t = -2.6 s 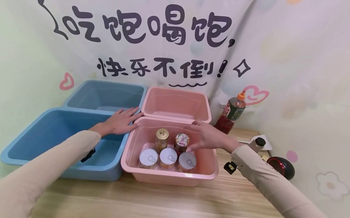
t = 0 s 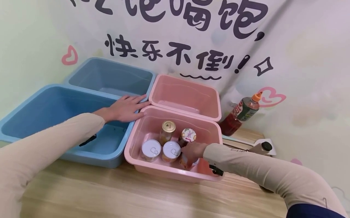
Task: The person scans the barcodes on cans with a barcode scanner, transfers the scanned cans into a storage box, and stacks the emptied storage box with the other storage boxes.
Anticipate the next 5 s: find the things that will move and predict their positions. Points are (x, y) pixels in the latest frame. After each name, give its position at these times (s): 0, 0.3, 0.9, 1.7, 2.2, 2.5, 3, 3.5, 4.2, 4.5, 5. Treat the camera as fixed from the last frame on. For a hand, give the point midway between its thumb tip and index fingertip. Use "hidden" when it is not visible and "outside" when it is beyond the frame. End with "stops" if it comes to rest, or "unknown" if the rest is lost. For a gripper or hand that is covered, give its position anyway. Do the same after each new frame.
short pull-tab can with orange label: (189, 161) (189, 161) (190, 163) (196, 162) (204, 151) (217, 146) (241, 144) (262, 158) (271, 170) (271, 161) (261, 135)
right hand: (186, 163) (185, 162) (185, 165) (192, 163) (204, 153) (217, 147) (241, 147) (260, 159) (269, 171) (269, 161) (261, 135)

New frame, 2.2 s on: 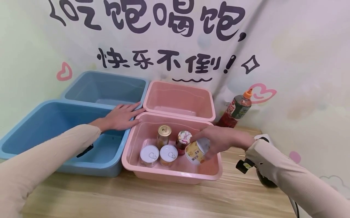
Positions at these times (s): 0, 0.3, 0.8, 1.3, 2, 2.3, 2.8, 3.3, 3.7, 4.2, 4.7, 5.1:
short pull-tab can with orange label: (197, 151) (209, 145) (233, 141) (255, 154) (267, 165) (265, 156) (252, 132) (228, 112) (211, 105) (198, 104) (193, 108) (191, 110)
right hand: (196, 154) (208, 147) (232, 144) (254, 155) (264, 166) (263, 157) (252, 131) (227, 111) (210, 102) (195, 102) (191, 107) (188, 111)

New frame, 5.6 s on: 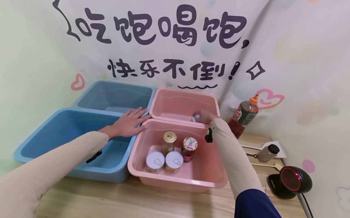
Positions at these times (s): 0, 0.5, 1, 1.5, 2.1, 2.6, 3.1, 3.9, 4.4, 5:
right hand: (193, 120) (195, 122) (195, 122) (195, 122) (191, 112) (185, 119) (177, 144) (171, 167) stops

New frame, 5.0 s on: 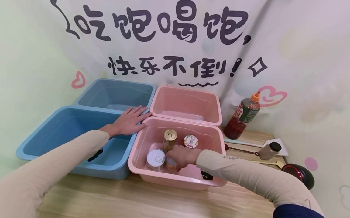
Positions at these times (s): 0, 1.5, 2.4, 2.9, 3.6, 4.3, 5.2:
short pull-tab can with yellow label: (173, 163) (172, 163) (175, 162) (184, 150) (223, 143) (255, 154) (269, 168)
right hand: (172, 166) (170, 166) (173, 163) (180, 152) (221, 143) (255, 155) (268, 168)

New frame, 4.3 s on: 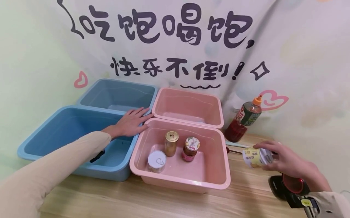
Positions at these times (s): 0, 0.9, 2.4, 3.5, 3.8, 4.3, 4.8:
short pull-tab can with yellow label: (257, 157) (271, 171) (189, 109) (185, 115) stops
right hand: (256, 157) (269, 171) (188, 109) (183, 117) (184, 118) (183, 120) (181, 120)

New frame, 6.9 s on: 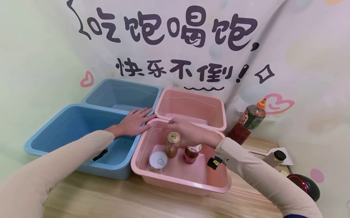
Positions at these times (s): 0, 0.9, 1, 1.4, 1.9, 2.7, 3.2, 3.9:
short pull-tab can with green label: (158, 162) (158, 162) (156, 163) (155, 164) (154, 163) (155, 164) (162, 160) (185, 153)
right hand: (166, 141) (154, 165) (154, 164) (151, 166) (151, 166) (151, 169) (157, 162) (183, 155)

